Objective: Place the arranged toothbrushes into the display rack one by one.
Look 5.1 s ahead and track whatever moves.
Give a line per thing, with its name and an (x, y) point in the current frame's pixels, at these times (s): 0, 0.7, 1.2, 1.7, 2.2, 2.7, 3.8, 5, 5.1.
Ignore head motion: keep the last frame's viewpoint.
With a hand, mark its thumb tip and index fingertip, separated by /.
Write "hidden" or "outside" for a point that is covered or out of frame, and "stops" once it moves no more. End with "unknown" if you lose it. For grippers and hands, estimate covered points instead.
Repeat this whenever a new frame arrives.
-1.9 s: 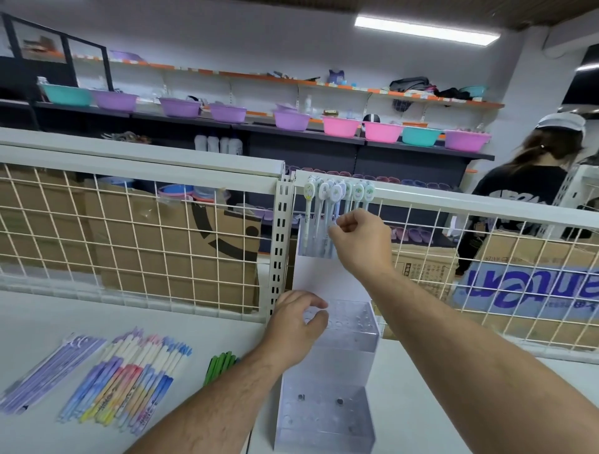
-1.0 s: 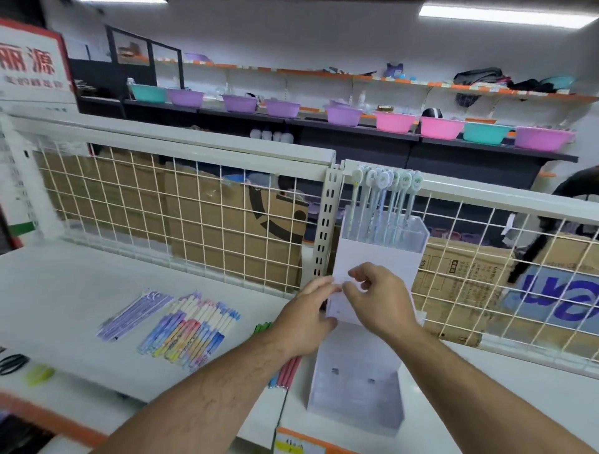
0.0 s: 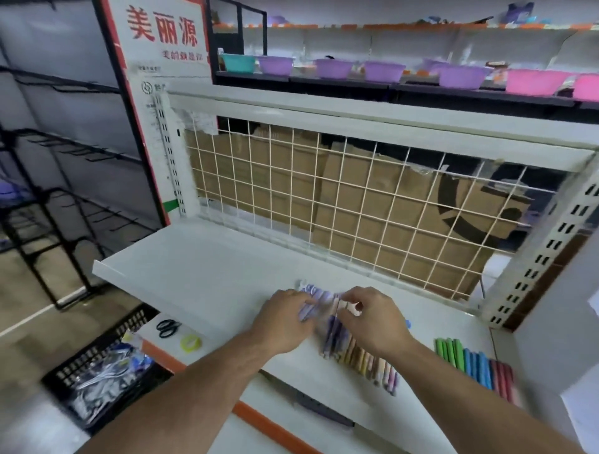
white toothbrush: hidden hidden hidden (312, 291) (466, 323) outside outside outside outside
white toothbrush: hidden hidden hidden (311, 294) (455, 323) outside outside outside outside
purple toothbrush: hidden hidden hidden (315, 293) (459, 321) outside outside outside outside
left hand: (314, 319)/(317, 304) (288, 293)/(283, 294) (291, 302)/(301, 276) (316, 282)/(317, 288) (467, 333)/(463, 345) outside outside outside outside
right hand: (343, 308)/(340, 295) (322, 288)/(321, 283) (327, 306)/(326, 304) (343, 324)/(340, 320) (491, 367)/(482, 358) outside outside outside outside

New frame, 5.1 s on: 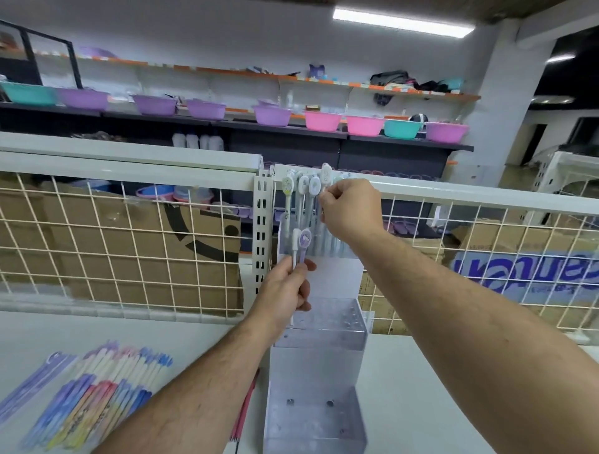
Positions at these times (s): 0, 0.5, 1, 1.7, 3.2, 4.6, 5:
white toothbrush: (294, 266) (296, 265) (298, 263) (305, 255) (334, 212) stops
purple toothbrush: (301, 263) (305, 262) (305, 260) (316, 240) (302, 258) (320, 255) (353, 204)
left hand: (302, 265)/(315, 268) (304, 266)/(315, 275) (305, 266)/(315, 274) (313, 276)/(324, 263) (299, 271)/(311, 271) (315, 269)/(326, 280) (339, 316)/(345, 302)
right hand: (326, 191)/(324, 210) (326, 193)/(323, 211) (327, 218)/(328, 228) (302, 257)/(312, 262) (338, 186)/(336, 194) (317, 258)/(318, 265) (353, 187)/(358, 198)

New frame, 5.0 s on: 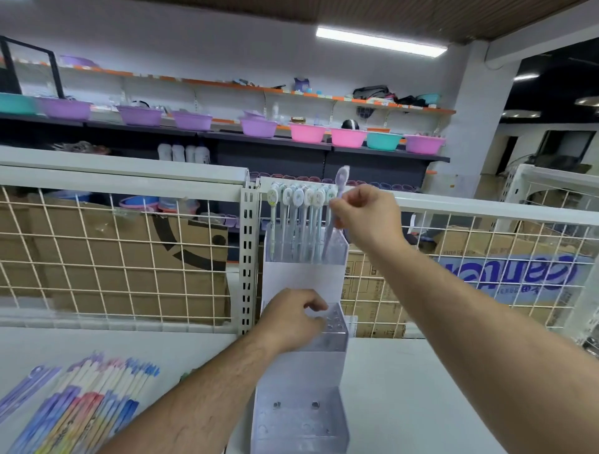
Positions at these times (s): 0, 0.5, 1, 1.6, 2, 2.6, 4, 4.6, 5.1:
purple toothbrush: (333, 213) (331, 201) (325, 218) stops
purple toothbrush: hidden hidden hidden hidden hidden hidden (1, 402) (8, 398) (54, 376)
purple toothbrush: hidden hidden hidden hidden hidden hidden outside (2, 399) (47, 373)
purple toothbrush: hidden hidden hidden hidden hidden hidden outside outside (30, 371)
left hand: (322, 319)/(327, 306) (323, 319)/(327, 312) (325, 320)/(329, 314) (326, 322)/(328, 315) (305, 329)/(312, 314) (216, 380)/(229, 343) outside outside (22, 396)/(24, 397)
right hand: (333, 199)/(338, 208) (331, 182)/(334, 188) (325, 206)/(327, 214) (326, 243)/(332, 245) (327, 315)/(327, 308) (247, 361)/(244, 358) (56, 434)/(67, 426) (52, 431)/(66, 427) (61, 407)/(68, 403)

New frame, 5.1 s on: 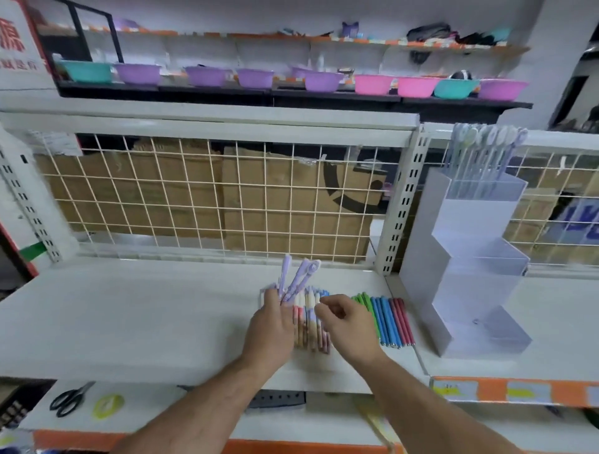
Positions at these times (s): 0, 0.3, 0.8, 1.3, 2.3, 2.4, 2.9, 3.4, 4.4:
purple toothbrush: (300, 286) (401, 277) (499, 233) (521, 193) (538, 140) (530, 147) (525, 161) hidden hidden
purple toothbrush: (295, 284) (396, 278) (496, 234) (519, 199) (489, 196) (491, 198) (498, 200) (493, 203) (484, 197)
purple toothbrush: (283, 282) (377, 280) (481, 236) (504, 201) (476, 200) (478, 201) (486, 200) (481, 201) (472, 197)
left hand: (285, 298)/(283, 300) (384, 298)/(386, 300) (490, 253)/(496, 262) (512, 216)/(518, 222) (475, 214)/(486, 218) (476, 217)/(487, 220) (488, 219)/(491, 225) (475, 221)/(489, 224) (470, 219)/(482, 221)
right hand: (318, 305)/(317, 304) (394, 290)/(399, 298) (492, 242)/(502, 248) (518, 198)/(521, 207) (536, 132)/(537, 138) (529, 140)/(529, 147) (524, 153)/(526, 155) (475, 122)/(472, 116) (471, 119)/(465, 115)

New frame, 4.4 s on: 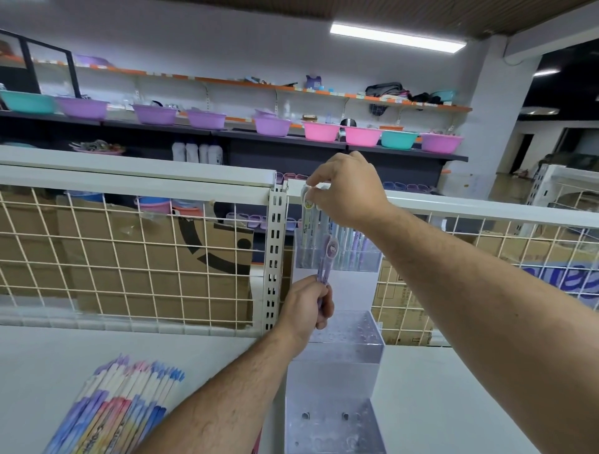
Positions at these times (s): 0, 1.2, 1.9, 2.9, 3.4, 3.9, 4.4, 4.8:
purple toothbrush: (326, 270) (352, 269) (397, 200) (375, 226) stops
purple toothbrush: (321, 267) (335, 274) (336, 276) (333, 271) (331, 275) (342, 276) (367, 249) (399, 210)
left hand: (320, 293)/(327, 298) (337, 289)/(347, 299) (329, 288)/(348, 303) (331, 282)/(347, 296) (330, 280)/(348, 294) (339, 283)/(354, 293) (352, 298)/(353, 298) (357, 332)/(357, 320)
right hand: (306, 182)/(306, 177) (360, 253)/(366, 265) (404, 181)/(401, 187) (374, 212)/(378, 223) (389, 225)/(386, 233) (340, 266)/(347, 276) (374, 234)/(376, 241) (411, 191)/(410, 198)

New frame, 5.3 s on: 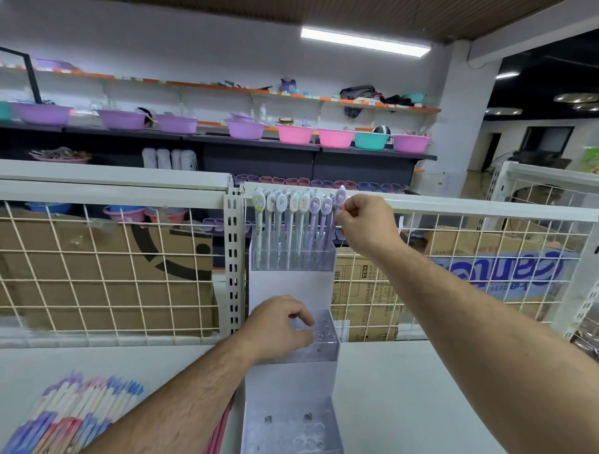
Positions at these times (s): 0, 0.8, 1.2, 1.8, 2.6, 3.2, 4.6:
left hand: (316, 333)/(315, 323) (314, 334)/(316, 324) (316, 333)/(316, 324) (314, 332)/(316, 324) (317, 334)/(313, 325) (226, 400)/(232, 357) outside
right hand: (339, 207)/(338, 218) (338, 230)/(335, 238) (329, 230)/(332, 238) (329, 238)/(333, 244) (336, 269)/(340, 275) (244, 387)/(255, 356) (40, 451)/outside

